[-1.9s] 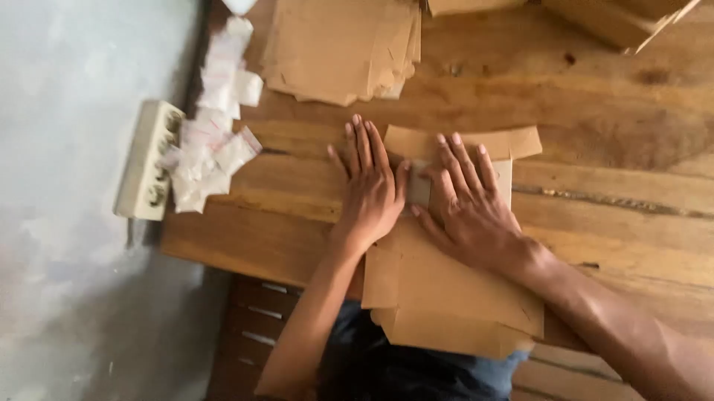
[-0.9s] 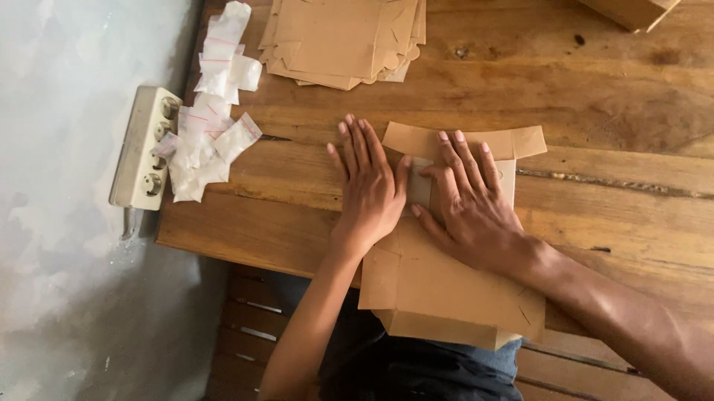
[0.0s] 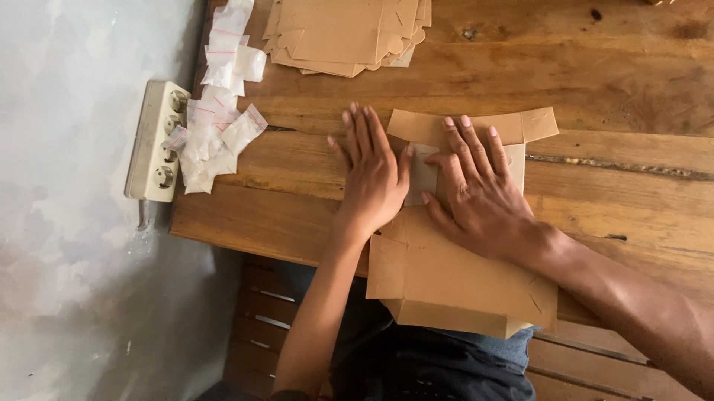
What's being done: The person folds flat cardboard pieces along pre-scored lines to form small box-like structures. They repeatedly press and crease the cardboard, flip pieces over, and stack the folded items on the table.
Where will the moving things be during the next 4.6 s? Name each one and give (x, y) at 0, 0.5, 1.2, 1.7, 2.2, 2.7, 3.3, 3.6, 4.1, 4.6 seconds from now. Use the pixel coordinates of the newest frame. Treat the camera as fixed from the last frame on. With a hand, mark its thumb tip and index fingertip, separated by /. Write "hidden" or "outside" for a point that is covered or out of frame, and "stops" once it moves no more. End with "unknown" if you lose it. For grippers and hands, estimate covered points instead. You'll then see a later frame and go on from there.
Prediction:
die-cut cardboard box blank: (464, 219) (464, 219) (465, 219) (345, 54) (442, 188) (443, 194) (441, 201) (468, 191) (491, 193) (477, 204)
left hand: (414, 145)/(368, 109) (415, 161)/(369, 119) (401, 184)/(388, 182) (285, 53)/(283, 64) (479, 244)/(485, 222) (488, 268)/(482, 259) (482, 256)/(480, 242) (497, 272)/(500, 246) (502, 260)/(516, 219) (468, 276)/(488, 231)
right hand: (424, 196)/(429, 155) (423, 196)/(432, 159) (538, 184)/(529, 90) (591, 72)/(593, 38) (583, 74)/(574, 54) (498, 116)/(495, 100) (491, 148)/(510, 141) (559, 155)/(555, 109) (600, 234)/(601, 184) (534, 221)/(550, 195)

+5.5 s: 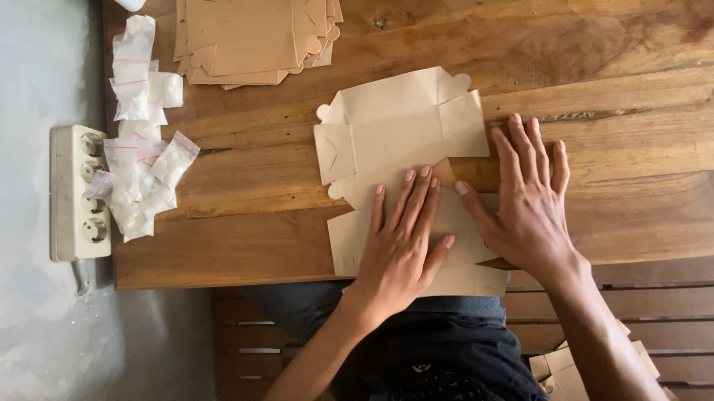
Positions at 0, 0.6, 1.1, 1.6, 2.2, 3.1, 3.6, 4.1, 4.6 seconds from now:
right hand: (462, 187)/(497, 129) (433, 130)/(495, 59) (465, 222)/(513, 154) (443, 181)/(490, 105) (458, 201)/(501, 129) (422, 127)/(478, 53) (454, 196)/(500, 127) (433, 139)/(487, 69) (443, 174)/(484, 104)

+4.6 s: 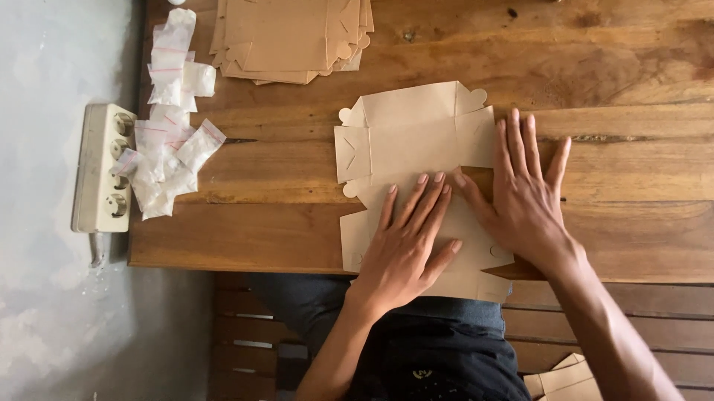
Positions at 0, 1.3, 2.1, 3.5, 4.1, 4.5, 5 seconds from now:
left hand: (460, 244)/(449, 188) (461, 244)/(450, 187) (461, 243)/(449, 187) (464, 247)/(454, 190) (464, 248)/(454, 192) (375, 206)/(337, 175) (394, 223)/(386, 197)
right hand: (458, 181)/(502, 118) (460, 191)/(503, 132) (449, 145)/(508, 83) (458, 161)/(513, 101) (474, 216)/(517, 162) (454, 219)/(465, 155) (410, 226)/(417, 171)

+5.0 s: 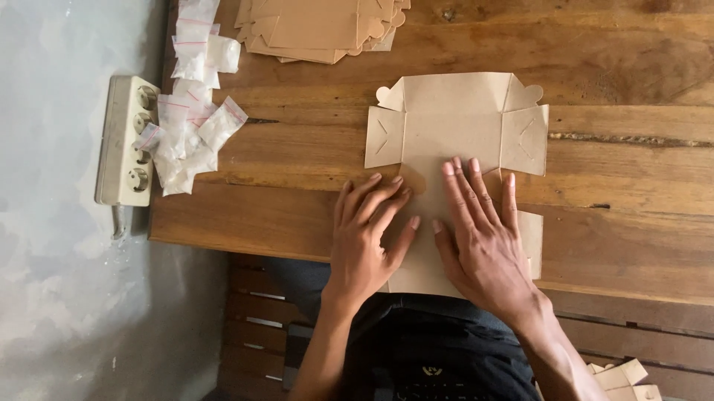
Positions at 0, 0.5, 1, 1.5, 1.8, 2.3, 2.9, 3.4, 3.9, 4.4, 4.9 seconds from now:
left hand: (417, 220)/(411, 192) (381, 209)/(399, 188) (406, 176)/(359, 120) (402, 189)/(357, 133) (389, 198)/(345, 151) (407, 157)/(364, 108) (400, 186)/(345, 139) (407, 159)/(362, 114) (395, 199)/(339, 163) (405, 165)/(358, 124) (405, 183)/(351, 139)
right hand: (434, 225)/(447, 166) (418, 233)/(415, 179) stops

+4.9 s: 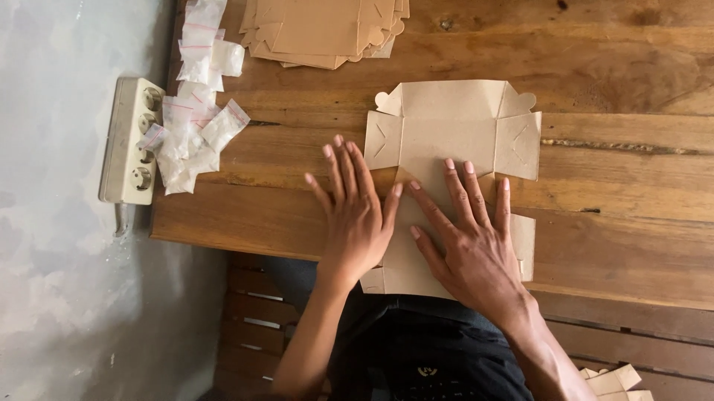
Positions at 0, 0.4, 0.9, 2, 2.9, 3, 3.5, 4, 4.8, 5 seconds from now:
die-cut cardboard box blank: (447, 187) (447, 188) (449, 186) (457, 190) (456, 150) (459, 151) (458, 150) (456, 150) (451, 179) (449, 181)
left hand: (401, 184)/(349, 141) (400, 183)/(343, 139) (412, 162)/(380, 109) (384, 198)/(394, 189) (378, 130)/(368, 134) (409, 138)/(401, 129) (486, 149)/(480, 120) (466, 167)/(481, 155) (481, 235)/(486, 183) (477, 240)/(482, 189)
right hand: (413, 232)/(410, 182) (414, 232)/(409, 182) (416, 230)/(414, 180) (535, 200)/(514, 181) (550, 140)/(549, 153) (551, 144)/(545, 152) (508, 158)/(508, 152) (507, 148)/(518, 125) (496, 198)/(541, 145) (501, 199)/(542, 148)

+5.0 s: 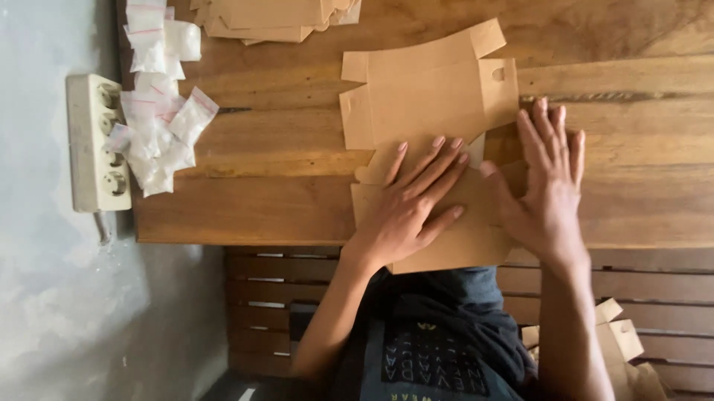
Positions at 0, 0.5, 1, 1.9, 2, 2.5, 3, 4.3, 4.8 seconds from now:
right hand: (486, 166)/(523, 111) (476, 118)/(529, 51) (475, 177)/(531, 119) (469, 155)/(532, 96) (469, 171)/(530, 114) (473, 179)/(531, 118) (474, 131)/(535, 69) (478, 127)/(540, 69) (476, 179)/(538, 116)

